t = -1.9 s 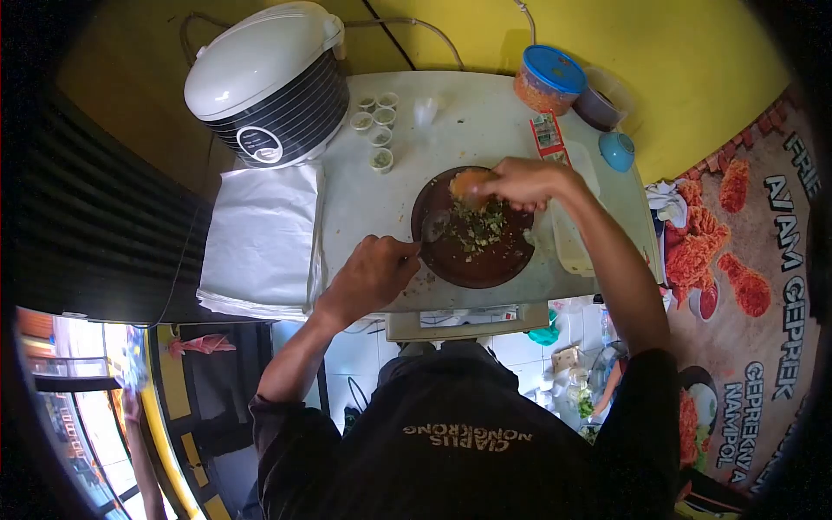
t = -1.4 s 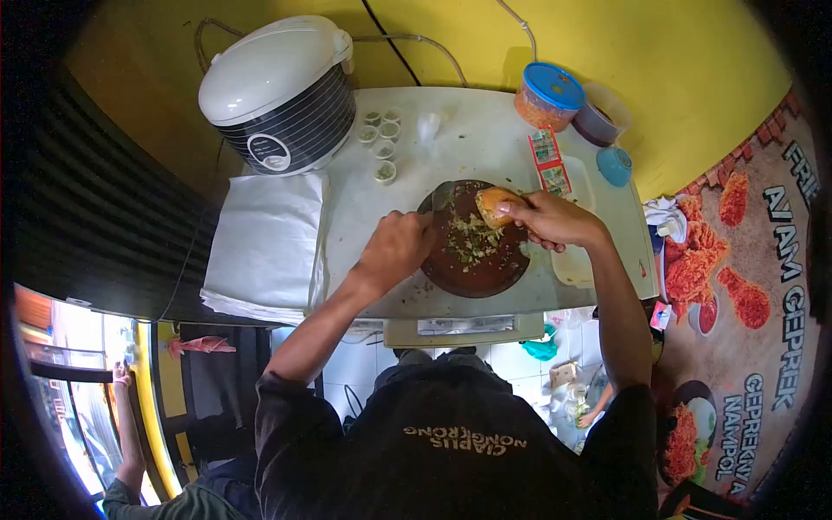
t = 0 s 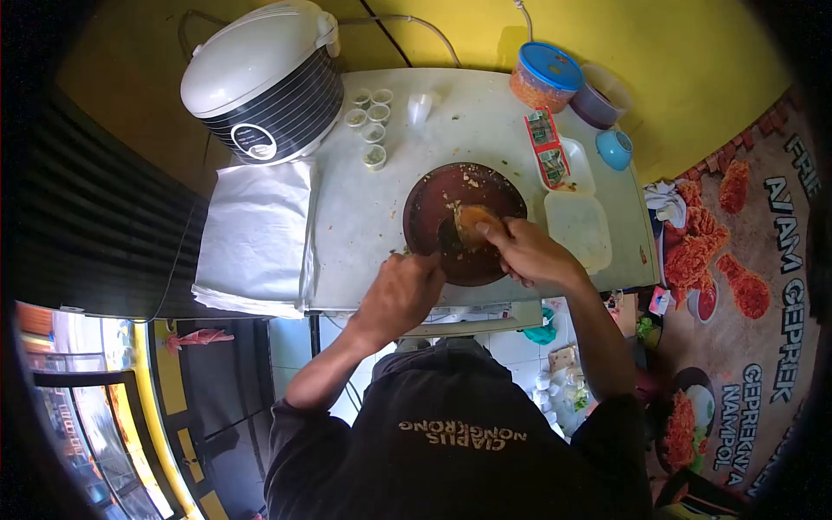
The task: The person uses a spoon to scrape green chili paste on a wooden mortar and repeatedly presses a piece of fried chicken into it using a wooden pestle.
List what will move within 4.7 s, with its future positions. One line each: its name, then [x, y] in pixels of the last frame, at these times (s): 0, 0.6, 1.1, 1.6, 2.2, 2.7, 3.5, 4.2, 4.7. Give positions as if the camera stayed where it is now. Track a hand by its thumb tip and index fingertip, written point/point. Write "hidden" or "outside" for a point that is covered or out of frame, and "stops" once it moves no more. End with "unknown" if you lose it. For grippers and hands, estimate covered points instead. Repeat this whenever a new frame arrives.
wooden pestle: [484, 227] [469, 208] [471, 213] [463, 208] [454, 217] [469, 213] [470, 194] [503, 235] [462, 242]
metal spoon: [445, 246] [418, 208] [418, 209] [422, 226] [413, 222] [430, 222] [432, 203] [421, 238] [418, 206]
left hand: [438, 270]/[437, 255] [416, 234]/[419, 221] [411, 231]/[413, 215] [413, 266]/[418, 248] [403, 262]/[403, 241] [424, 262]/[428, 246] [424, 224]/[424, 219] [426, 270]/[422, 268] [416, 231]/[413, 230]
right hand: [482, 223]/[502, 247] [468, 210]/[493, 207] [469, 222]/[487, 210] [461, 224]/[470, 213] [459, 226]/[472, 235] [474, 230]/[495, 206] [463, 194]/[509, 205] [507, 223]/[505, 257] [463, 262]/[485, 237]

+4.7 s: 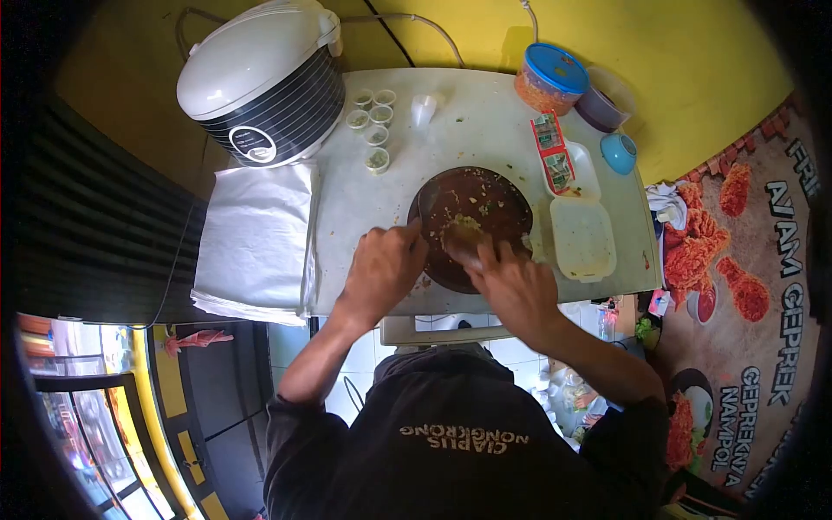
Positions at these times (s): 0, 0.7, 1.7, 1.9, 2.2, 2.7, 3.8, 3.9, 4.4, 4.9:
wooden pestle: [468, 250] [472, 213] [495, 200] [479, 202] [490, 204] [474, 224] [475, 217] [476, 218] [468, 202] [500, 211]
metal spoon: [424, 213] [426, 225] [447, 226] [429, 226] [428, 237] [425, 233] [429, 242] [418, 235] [421, 235] [456, 234]
left hand: [421, 239]/[419, 238] [426, 255]/[423, 238] [438, 263]/[442, 243] [427, 259]/[428, 239] [422, 268]/[419, 259] [424, 268]/[425, 249] [420, 276]/[423, 260] [418, 267]/[419, 256] [417, 263]/[418, 248] [443, 264]/[445, 246]
right hand: [469, 270]/[491, 245] [477, 219]/[494, 210] [485, 200]/[515, 215] [477, 210]/[502, 215] [489, 214]/[517, 226] [477, 236]/[499, 222] [481, 223]/[498, 215] [480, 229]/[499, 221] [466, 212]/[487, 201] [499, 202]/[522, 232]

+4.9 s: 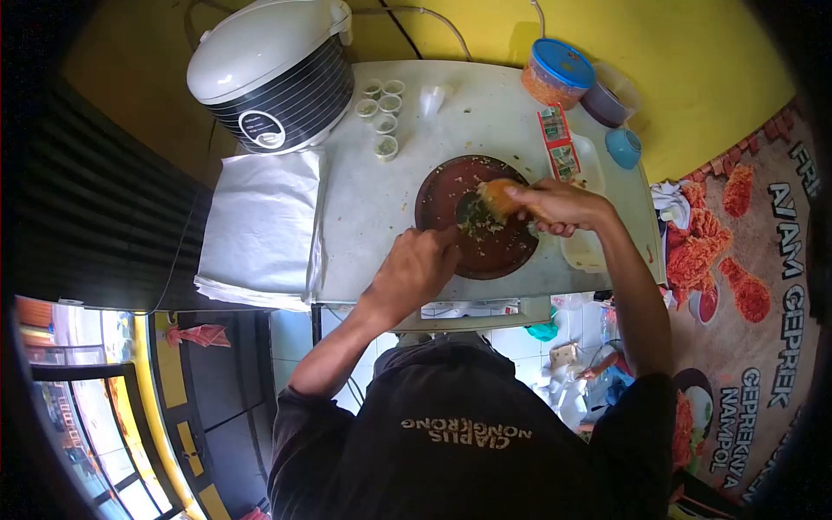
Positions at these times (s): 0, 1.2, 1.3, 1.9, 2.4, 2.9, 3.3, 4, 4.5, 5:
wooden pestle: [507, 199] [481, 208] [480, 198] [480, 210] [520, 200] [513, 190] [479, 204] [501, 195] [509, 218] [509, 217]
metal spoon: [464, 220] [422, 217] [428, 218] [434, 227] [451, 224] [434, 217] [432, 223] [455, 226] [473, 227] [464, 222]
left hand: [451, 250]/[453, 232] [416, 249]/[420, 235] [424, 250]/[428, 234] [428, 267]/[429, 246] [444, 255]/[444, 252] [434, 256]/[433, 241] [429, 262]/[428, 241] [445, 253]/[447, 234] [464, 265]/[468, 238] [452, 267]/[456, 237]
right hand: [507, 190]/[529, 221] [483, 219]/[489, 210] [488, 215]/[478, 203] [486, 226]/[499, 215] [517, 202]/[526, 227] [512, 180]/[527, 214] [483, 210]/[505, 205] [494, 198]/[518, 223] [510, 234]/[531, 227] [525, 241]/[535, 214]

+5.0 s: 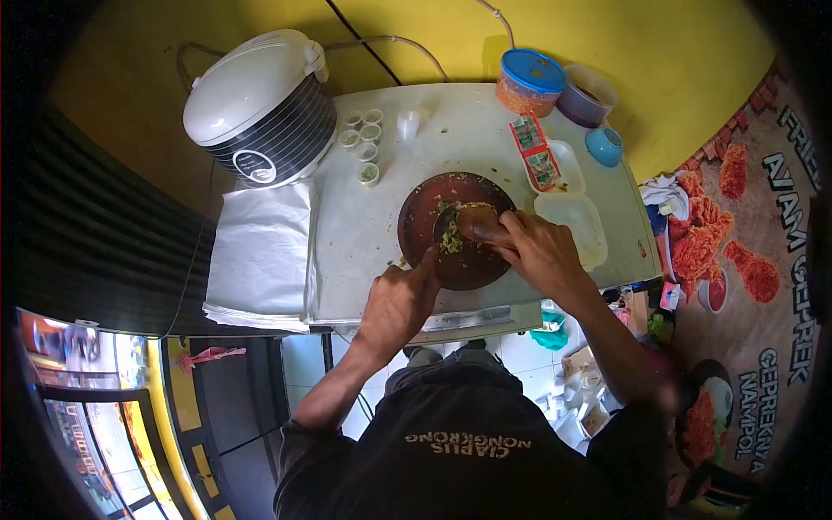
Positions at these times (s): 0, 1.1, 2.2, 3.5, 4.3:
wooden pestle: [484, 227] [481, 234] [482, 238] [491, 211] [483, 210]
metal spoon: [439, 237] [428, 222] [429, 215] [427, 227] [443, 231]
left hand: [432, 280]/[433, 252] [417, 268]/[422, 231] [413, 253]/[419, 231] [429, 264]/[431, 241] [450, 275]/[448, 246]
right hand: [503, 249]/[509, 221] [511, 235]/[501, 225] [512, 238]/[505, 234] [491, 232]/[513, 220] [475, 216]/[488, 224]

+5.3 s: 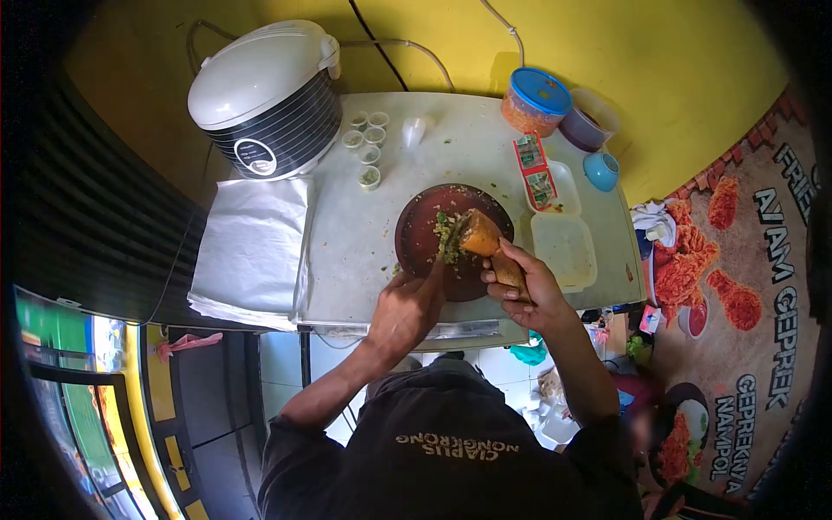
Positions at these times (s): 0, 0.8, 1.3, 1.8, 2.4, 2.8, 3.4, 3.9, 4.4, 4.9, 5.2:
wooden pestle: [493, 251] [494, 249] [453, 251] [483, 237] [464, 206] [460, 213] [488, 225] [483, 220] [463, 249] [466, 232] [453, 226]
metal spoon: [449, 244] [440, 241] [402, 227] [418, 226] [407, 223] [402, 216] [424, 240] [425, 258] [405, 240] stops
left hand: [437, 290]/[442, 255] [428, 286]/[434, 251] [399, 261]/[399, 247] [411, 247]/[415, 228] [404, 251]/[405, 234] [399, 246]/[400, 229] [413, 266]/[417, 248] [411, 288]/[416, 268] [399, 276]/[400, 255] [393, 274]/[396, 262] [391, 270]/[396, 253]
right hand: [507, 237]/[492, 263] [509, 238]/[497, 268] [472, 281]/[466, 256] [496, 254]/[511, 241] [467, 218]/[487, 201] [467, 227]/[484, 213] [485, 229]/[503, 229] [480, 228]/[506, 235] [465, 265]/[489, 254] [466, 234]/[497, 240] [459, 236]/[472, 225]

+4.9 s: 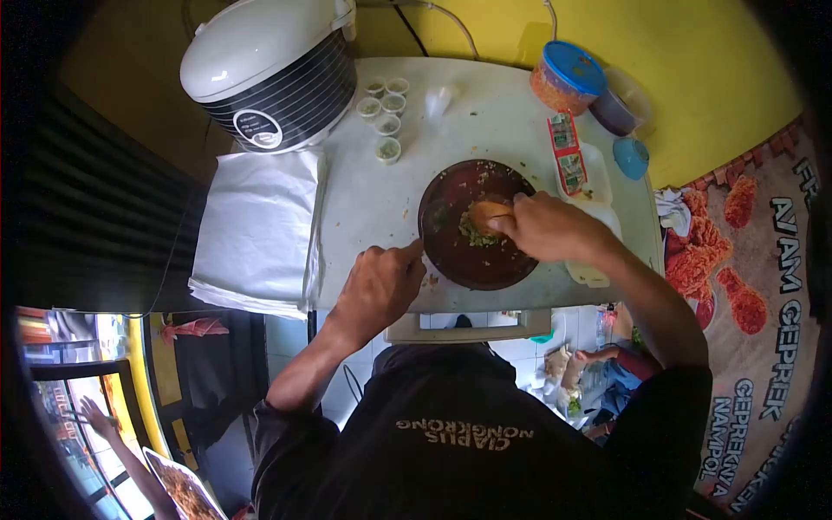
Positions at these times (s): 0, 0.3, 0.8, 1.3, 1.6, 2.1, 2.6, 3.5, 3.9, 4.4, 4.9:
wooden pestle: [497, 217] [482, 210] [473, 239] [472, 226] [482, 213] [488, 223] [488, 184] [496, 205] [501, 225] [503, 207] [499, 184]
left hand: [417, 263]/[420, 250] [414, 258]/[420, 240] [413, 272]/[413, 251] [412, 266]/[417, 251] [416, 271]/[417, 260] [422, 271]/[426, 251] [418, 269]/[421, 250] [420, 277]/[420, 260] [425, 253]/[426, 246] [435, 263]/[440, 248] [422, 261]/[427, 245]
right hand: [497, 220]/[528, 228] [489, 222]/[503, 209] [475, 261]/[504, 245] [472, 235]/[495, 225] [481, 214]/[505, 208] [489, 227]/[511, 211] [482, 189]/[519, 205] [492, 207]/[537, 214] [500, 226]/[528, 232] [500, 224]/[525, 219] [494, 188]/[507, 204]

